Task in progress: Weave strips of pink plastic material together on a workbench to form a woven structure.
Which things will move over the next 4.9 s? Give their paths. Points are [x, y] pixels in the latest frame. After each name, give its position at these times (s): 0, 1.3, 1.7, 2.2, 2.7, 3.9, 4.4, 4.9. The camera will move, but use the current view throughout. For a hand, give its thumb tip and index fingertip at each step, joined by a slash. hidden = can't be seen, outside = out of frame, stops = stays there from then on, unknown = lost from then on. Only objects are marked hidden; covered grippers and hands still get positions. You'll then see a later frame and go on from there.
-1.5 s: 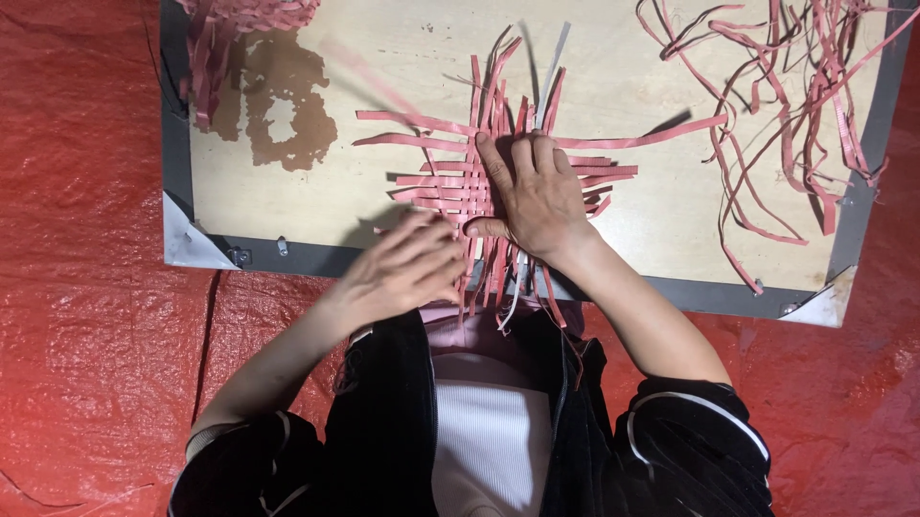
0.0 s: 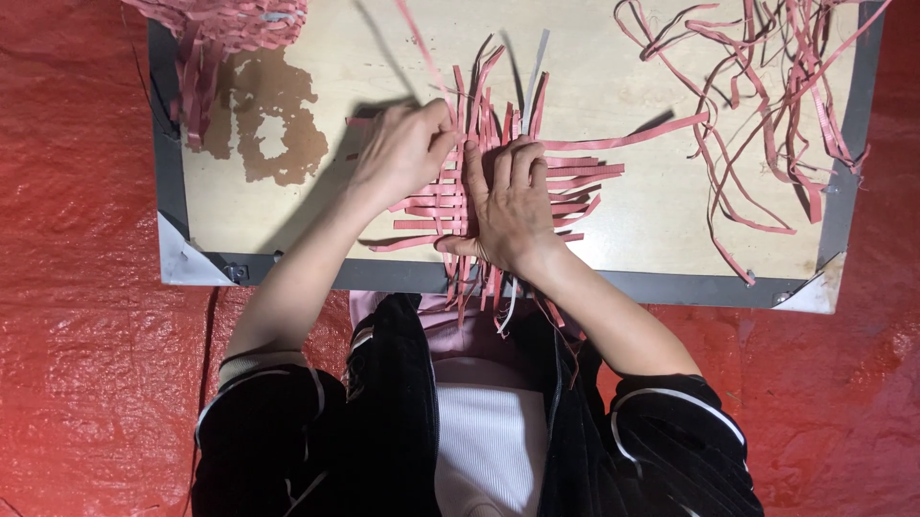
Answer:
left hand: [448, 134]/[447, 140] [421, 222]/[420, 213] [441, 229]/[441, 213] [444, 231]/[443, 211] [439, 232]/[427, 169] [446, 229]/[444, 174] [447, 231]/[453, 167] [450, 232]/[451, 176]
right hand: [439, 249]/[473, 143] [436, 258]/[473, 145] [437, 258]/[472, 147] [455, 240]/[467, 147] [453, 236]/[466, 149] [456, 236]/[462, 130] [457, 234]/[459, 133] [456, 229]/[455, 134]

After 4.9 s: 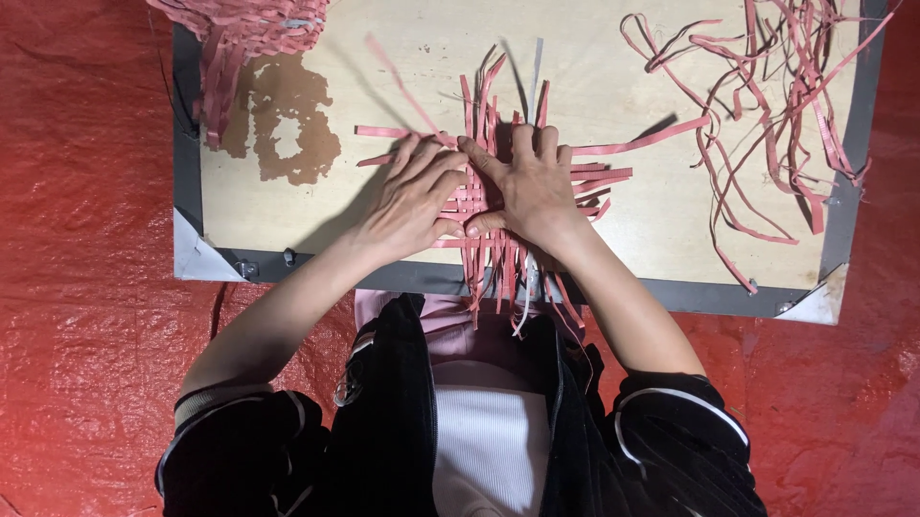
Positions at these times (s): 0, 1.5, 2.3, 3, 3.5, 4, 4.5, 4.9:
pink woven mat of plastic strips: [492, 194] [491, 191] [493, 191] [493, 191] [492, 186] [497, 185] [496, 181] [501, 177]
left hand: [462, 236]/[465, 181] [459, 234]/[456, 155] [459, 232]/[460, 156] [457, 228]/[452, 165] [460, 251]/[446, 205] [450, 238]/[447, 196] stops
right hand: [469, 233]/[470, 140] [470, 232]/[498, 140] [468, 233]/[462, 172] [467, 249]/[463, 167] [481, 199]/[493, 158] [493, 180]/[496, 151] [541, 247]/[544, 223] [541, 236]/[548, 225]

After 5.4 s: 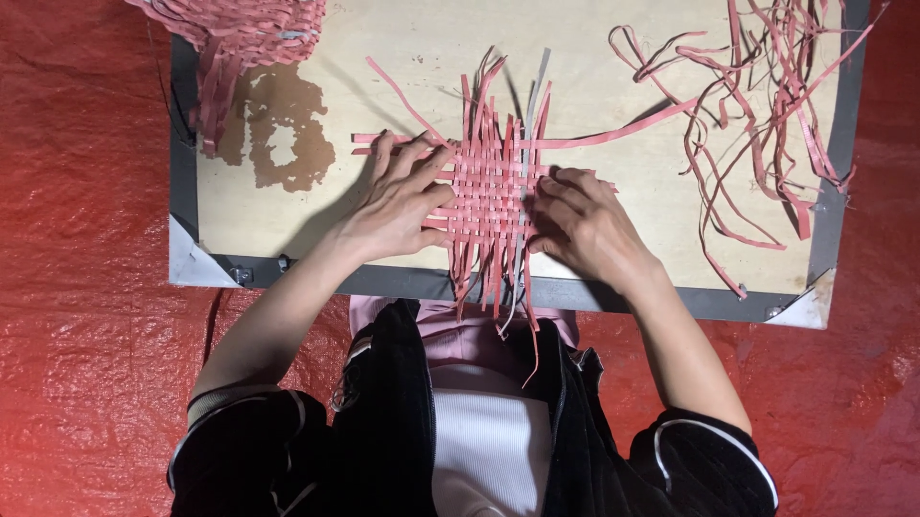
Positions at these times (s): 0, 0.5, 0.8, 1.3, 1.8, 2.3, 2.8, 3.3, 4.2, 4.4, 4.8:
right hand: [526, 251]/[536, 205] [538, 250]/[546, 194] [533, 254]/[528, 181] [531, 251]/[502, 147] [529, 249]/[504, 153] [528, 249]/[501, 152] [532, 252]/[502, 156] [527, 255]/[507, 157] [550, 248]/[551, 200] stops

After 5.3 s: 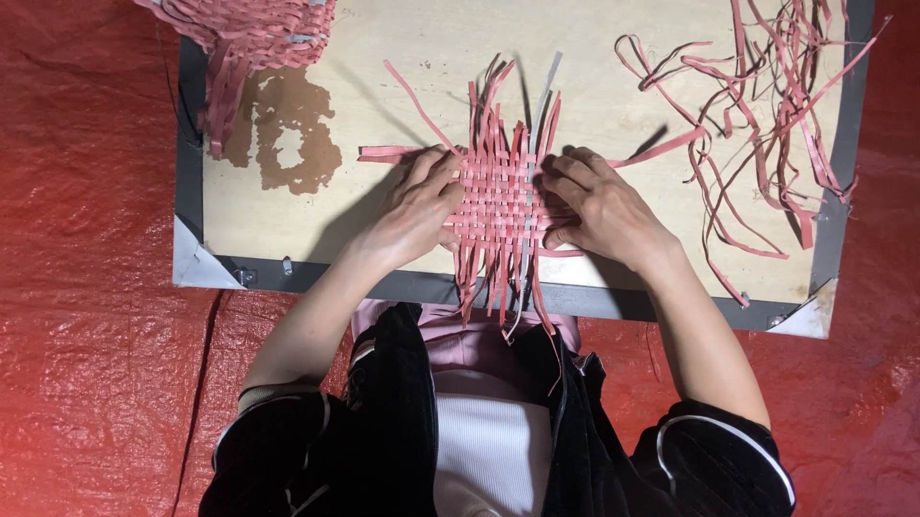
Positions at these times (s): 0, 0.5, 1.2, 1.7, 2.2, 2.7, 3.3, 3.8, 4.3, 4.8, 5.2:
left hand: [451, 247]/[449, 204] [448, 250]/[479, 159] [446, 246]/[480, 157] [447, 246]/[481, 166] [450, 251]/[481, 169] [450, 253]/[479, 169] [452, 257]/[481, 168] [450, 251]/[481, 155] [441, 239]/[478, 155] stops
right hand: [546, 249]/[544, 185] [547, 242]/[521, 159] [553, 241]/[513, 155] [558, 234]/[500, 143] [562, 233]/[504, 141] [557, 241]/[518, 148] [559, 234]/[511, 152] [554, 240]/[517, 147] [552, 233]/[522, 143] [551, 237]/[552, 161] [535, 267]/[544, 218]

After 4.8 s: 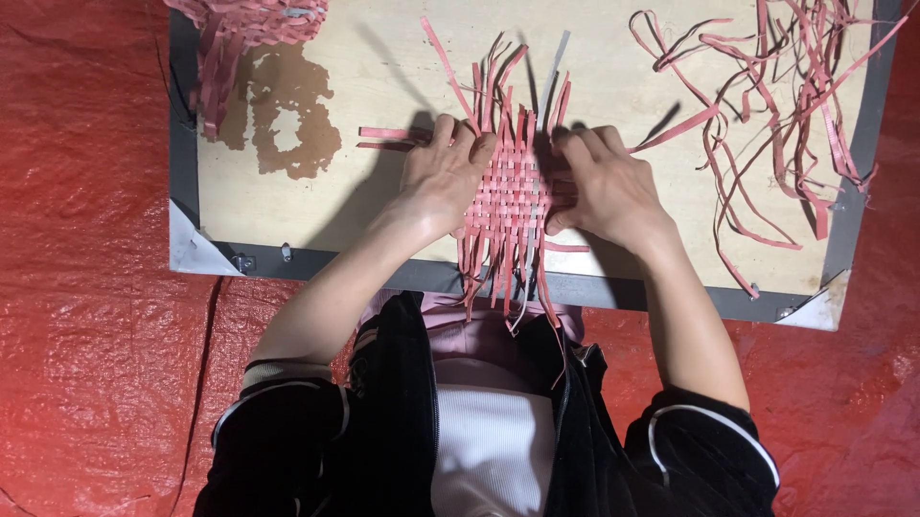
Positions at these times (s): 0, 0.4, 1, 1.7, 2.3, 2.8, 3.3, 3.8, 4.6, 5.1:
left hand: [450, 235]/[482, 145] [451, 228]/[480, 141] [458, 239]/[486, 140] [458, 238]/[490, 138] [457, 237]/[487, 138] [457, 241]/[491, 136] [440, 188]/[451, 157] [457, 239]/[459, 191] [466, 240]/[469, 206] [463, 238]/[465, 203]
right hand: [559, 231]/[562, 152] [542, 263]/[552, 212] [546, 243]/[555, 214] [548, 239]/[554, 215] [526, 247]/[543, 212] [527, 238]/[551, 211] [577, 207]/[601, 200] [562, 235]/[567, 209] [549, 243]/[551, 208] [547, 245]/[549, 210]

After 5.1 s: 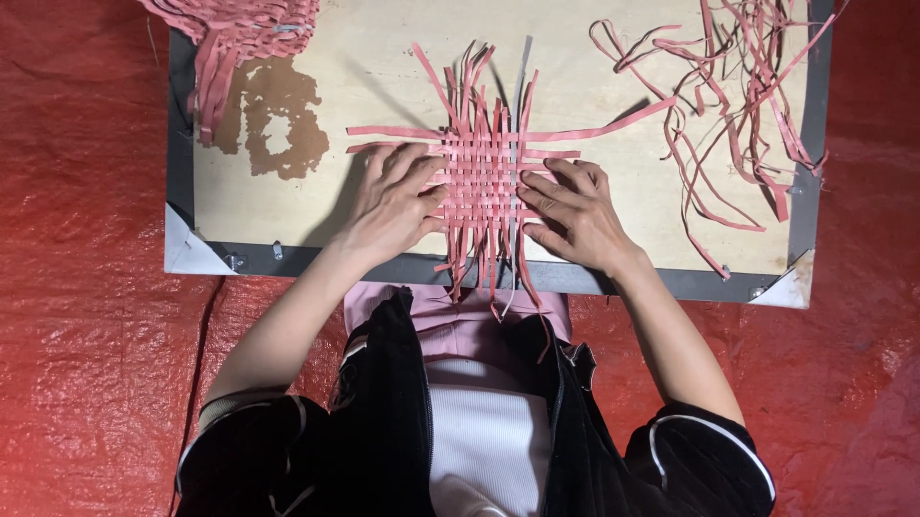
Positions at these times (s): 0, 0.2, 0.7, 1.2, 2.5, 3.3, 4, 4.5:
left hand: [443, 227]/[443, 194] [442, 226]/[439, 175] [443, 231]/[447, 175] [445, 235]/[444, 177] [445, 236]/[445, 166] [443, 234]/[455, 154] [441, 230]/[451, 137] [440, 234]/[462, 136]
right hand: [521, 228]/[520, 195] [521, 230]/[524, 193] [523, 232]/[526, 193] [525, 235]/[527, 194] [528, 229]/[527, 181] [521, 233]/[512, 159] [522, 229]/[509, 134] [521, 230]/[497, 137]

